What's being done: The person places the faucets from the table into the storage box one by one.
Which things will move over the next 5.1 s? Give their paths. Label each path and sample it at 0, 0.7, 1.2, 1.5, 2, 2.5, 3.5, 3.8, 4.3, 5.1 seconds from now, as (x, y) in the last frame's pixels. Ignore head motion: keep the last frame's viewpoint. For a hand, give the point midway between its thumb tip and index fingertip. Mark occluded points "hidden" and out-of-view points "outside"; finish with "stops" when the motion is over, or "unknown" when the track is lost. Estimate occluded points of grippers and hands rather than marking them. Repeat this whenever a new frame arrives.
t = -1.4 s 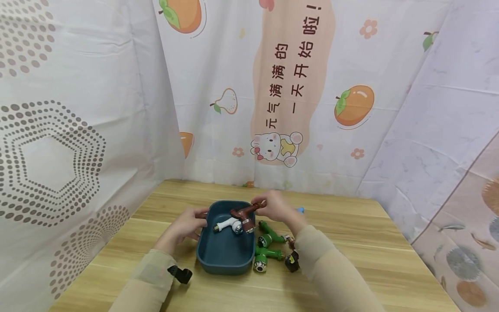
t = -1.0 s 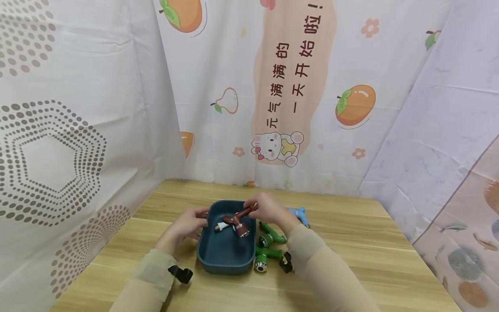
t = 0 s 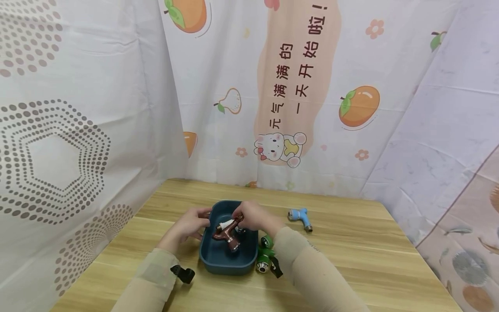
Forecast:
right hand: (233, 224) (234, 219) (237, 217) (239, 215) (248, 210) (260, 207) (285, 208) (290, 210) (297, 215) (303, 227)

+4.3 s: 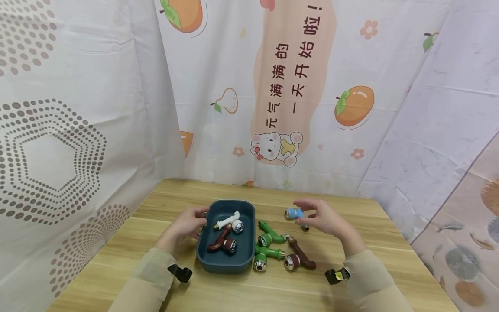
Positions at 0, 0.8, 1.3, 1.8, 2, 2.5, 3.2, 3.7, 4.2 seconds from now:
right hand: (293, 214) (300, 226) (300, 235) (298, 243) (296, 247) (291, 256) (288, 263) stops

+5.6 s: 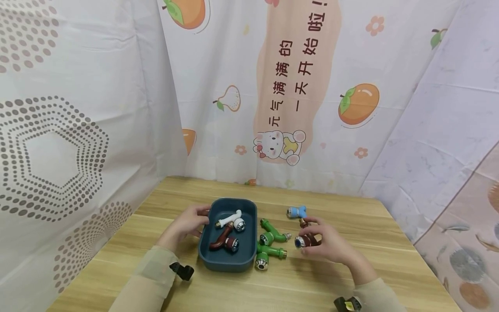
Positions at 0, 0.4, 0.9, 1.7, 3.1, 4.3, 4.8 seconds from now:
dark red faucet: (308, 237) (312, 233) (312, 233) (308, 232) (278, 209) (259, 195) (250, 197)
right hand: (300, 247) (304, 244) (304, 244) (300, 243) (269, 218) (250, 203) (241, 204)

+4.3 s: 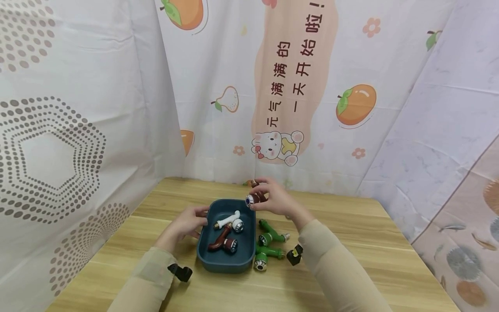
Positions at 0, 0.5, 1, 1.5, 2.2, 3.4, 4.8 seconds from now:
dark red faucet: (257, 196) (248, 198) (241, 200) (235, 206) (229, 211) (222, 224) (222, 224)
right hand: (248, 203) (239, 204) (232, 207) (226, 214) (220, 218) (229, 209) (265, 197)

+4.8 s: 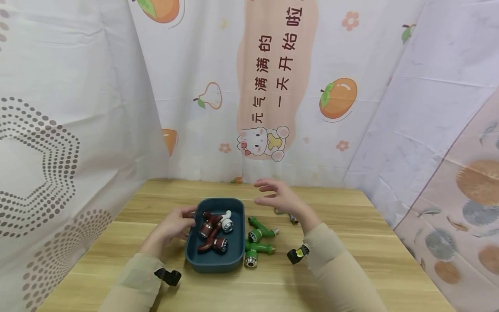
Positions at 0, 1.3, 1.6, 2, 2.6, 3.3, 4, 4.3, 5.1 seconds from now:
right hand: (253, 194) (277, 195) (279, 198) (277, 205) (275, 213) (270, 225) (263, 230) (259, 231) (254, 236)

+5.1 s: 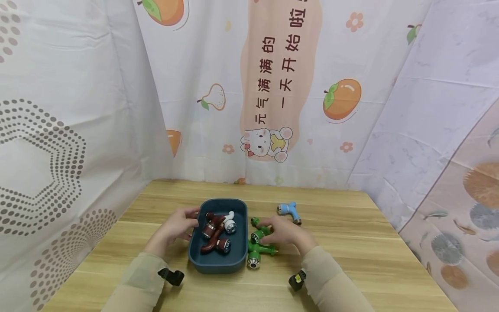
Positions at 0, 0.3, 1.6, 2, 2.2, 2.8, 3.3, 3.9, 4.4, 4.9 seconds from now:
green faucet: (262, 231) (262, 231) (262, 230) (265, 224) (266, 221) (270, 215) (271, 213) (266, 213) (261, 213) (254, 212)
right hand: (256, 237) (255, 238) (255, 237) (257, 231) (258, 229) (261, 223) (262, 222) (258, 222) (252, 221) (245, 220)

